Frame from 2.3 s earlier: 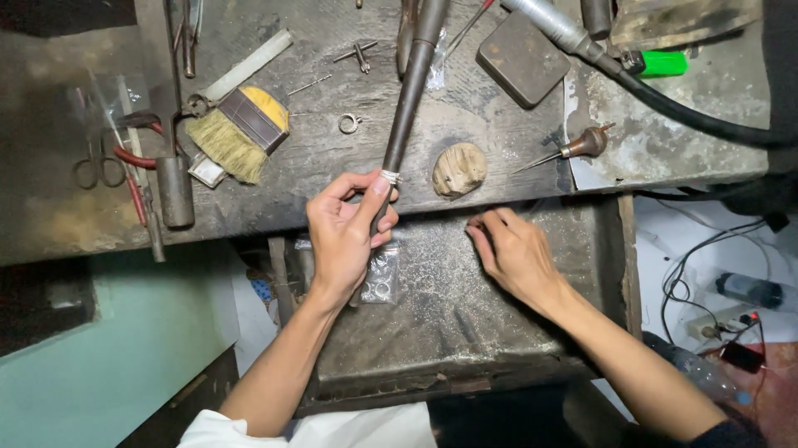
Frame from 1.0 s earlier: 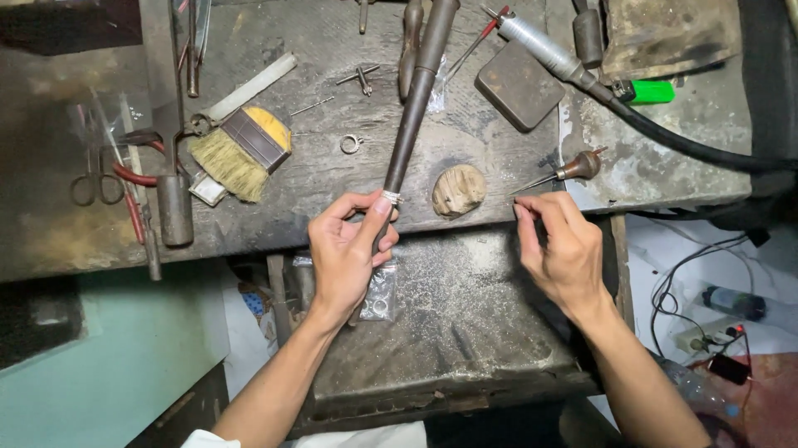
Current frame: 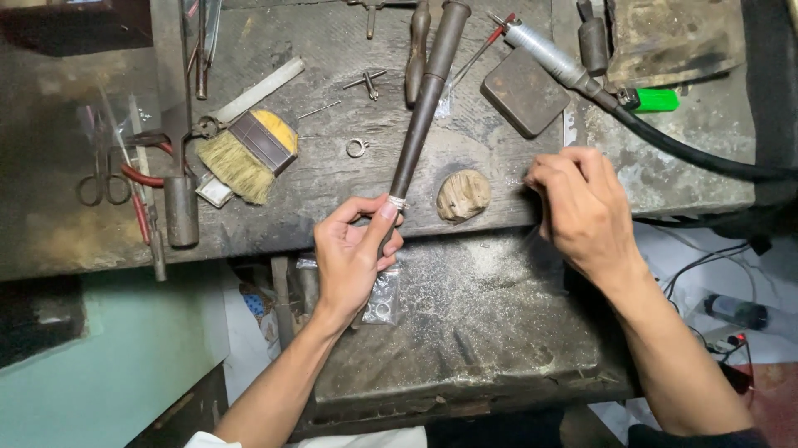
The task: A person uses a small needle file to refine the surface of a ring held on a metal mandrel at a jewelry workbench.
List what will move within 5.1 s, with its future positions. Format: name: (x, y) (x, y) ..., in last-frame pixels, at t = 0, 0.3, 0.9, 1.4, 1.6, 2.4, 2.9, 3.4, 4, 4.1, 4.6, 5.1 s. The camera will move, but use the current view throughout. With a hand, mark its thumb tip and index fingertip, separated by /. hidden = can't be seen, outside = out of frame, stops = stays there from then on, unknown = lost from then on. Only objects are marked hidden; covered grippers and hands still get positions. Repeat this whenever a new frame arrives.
tapered metal ring mandrel: (419, 126) (417, 126) (464, 131) (508, 136) (509, 135) (497, 134) stops
wide silver ring: (397, 202) (395, 202) (426, 217) (461, 219) (462, 216) stops
red-handled needle file: hidden hidden (515, 211) (518, 211) (525, 215) (470, 218) (469, 219) (468, 220) (468, 220) (469, 222) (498, 207) (555, 204)
left hand: (388, 207)/(394, 203) (392, 213)/(395, 209) (418, 227)/(422, 220) (456, 231)/(458, 228) (456, 229)/(459, 224) (451, 224)/(446, 217) (450, 222)/(448, 216) (451, 222)/(446, 216) (452, 225)/(448, 214) stops
right hand: (548, 177)/(532, 176) (549, 211)/(537, 192) (538, 226)/(520, 220) (534, 219)/(522, 216) (540, 220)/(528, 219) (487, 224)/(469, 223) (486, 224)/(468, 223) (486, 226)/(467, 226) (481, 232)/(464, 224) (480, 229)/(465, 221) (526, 217)/(506, 208) (601, 195)/(558, 161)

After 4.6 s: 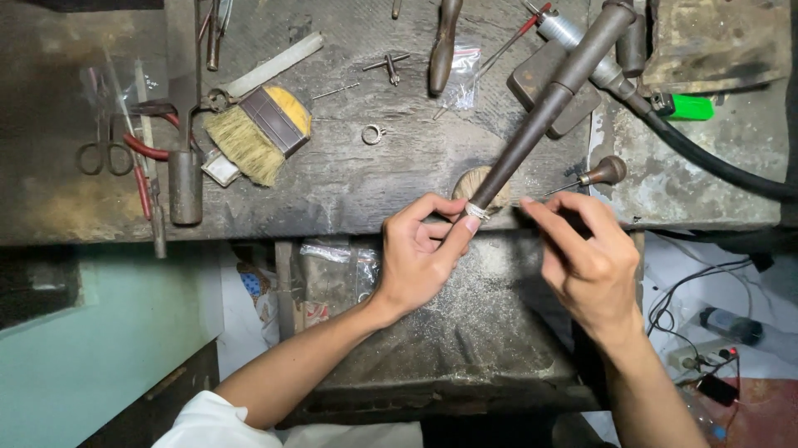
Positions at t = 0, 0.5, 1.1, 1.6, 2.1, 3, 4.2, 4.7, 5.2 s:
red-handled needle file: (521, 208) (578, 208) (594, 201) stops
graver with round wooden handle: (595, 175) (587, 170) (537, 232) (521, 240) (520, 242) (514, 232) (518, 247) stops
right hand: (550, 220)/(529, 209) (628, 203)/(587, 163) (550, 249)/(525, 199) (501, 230)/(490, 219) (496, 230)/(486, 219) (495, 228)/(510, 240) (496, 232)/(487, 221) (494, 229)/(487, 219) (498, 230)/(492, 226)

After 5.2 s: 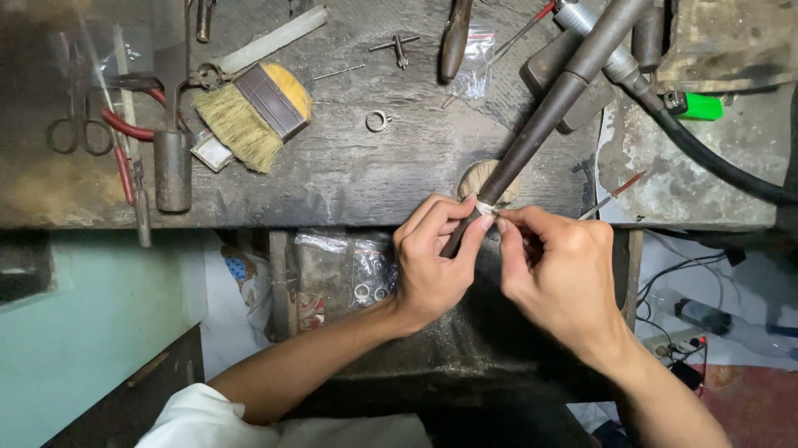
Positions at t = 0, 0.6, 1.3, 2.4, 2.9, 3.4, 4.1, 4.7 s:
tapered metal ring mandrel: (542, 123) (545, 119) (540, 125) (545, 116) (544, 128) (593, 237) (568, 281) (566, 275)
wide silver ring: (485, 208) (484, 209) (485, 211) (485, 208) (482, 205) (494, 267) (514, 271) (515, 265)
graver with round wooden handle: (529, 244) (521, 239) (521, 239) (608, 167) (418, 54) (347, 73) stops
left hand: (486, 218)/(475, 215) (486, 217)/(476, 212) (484, 219)/(474, 214) (483, 223)/(475, 217) (478, 221)/(475, 218) (486, 284)/(489, 272) (518, 281)/(515, 264) (516, 266)/(510, 260)
right hand: (508, 227)/(502, 223) (505, 231)/(511, 248) (504, 232)/(515, 248) (580, 172)/(553, 149) (411, 89)/(410, 54) (573, 255)/(550, 221) (558, 301)/(564, 260) (570, 294)/(565, 254)

